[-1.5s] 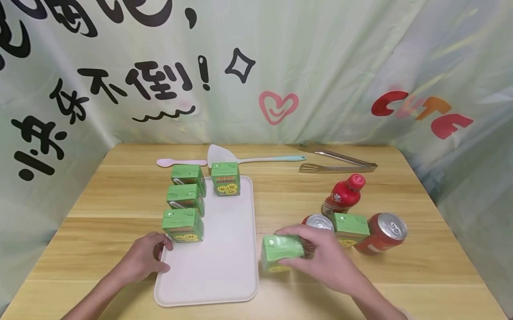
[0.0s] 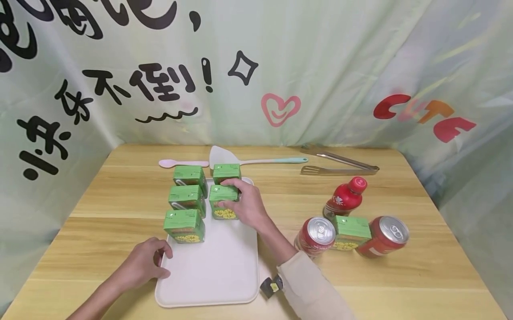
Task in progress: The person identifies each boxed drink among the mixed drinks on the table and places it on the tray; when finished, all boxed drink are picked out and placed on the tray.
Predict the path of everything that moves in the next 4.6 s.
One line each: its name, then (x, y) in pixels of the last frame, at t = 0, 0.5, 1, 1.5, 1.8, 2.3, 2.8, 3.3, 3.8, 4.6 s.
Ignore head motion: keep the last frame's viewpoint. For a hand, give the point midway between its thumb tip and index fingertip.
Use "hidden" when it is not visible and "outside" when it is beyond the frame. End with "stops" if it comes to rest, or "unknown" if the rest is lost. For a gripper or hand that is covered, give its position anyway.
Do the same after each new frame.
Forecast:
green drink carton: (351, 233) (351, 233) (351, 233) (351, 233) (351, 233) (351, 233) (353, 231) (352, 231) (351, 231) (359, 227)
right hand: (223, 195) (223, 194) (228, 196) (254, 215) (283, 222) (331, 231) (351, 231) (348, 230) (349, 231) (359, 223)

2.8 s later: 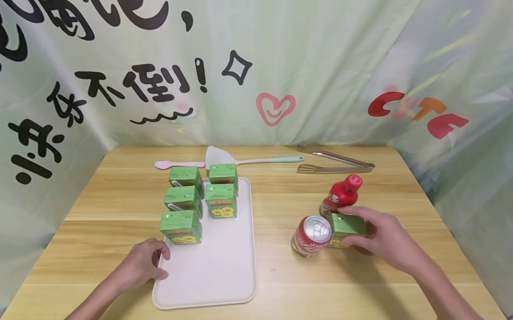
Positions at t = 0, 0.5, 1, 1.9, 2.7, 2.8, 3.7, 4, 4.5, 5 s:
green drink carton: (347, 229) (347, 229) (346, 229) (354, 225) (361, 205) (355, 205) (282, 210) (260, 215) (231, 222) (217, 225)
right hand: (346, 229) (344, 228) (344, 229) (355, 221) (367, 202) (362, 201) (283, 204) (256, 211) (226, 219) (214, 222)

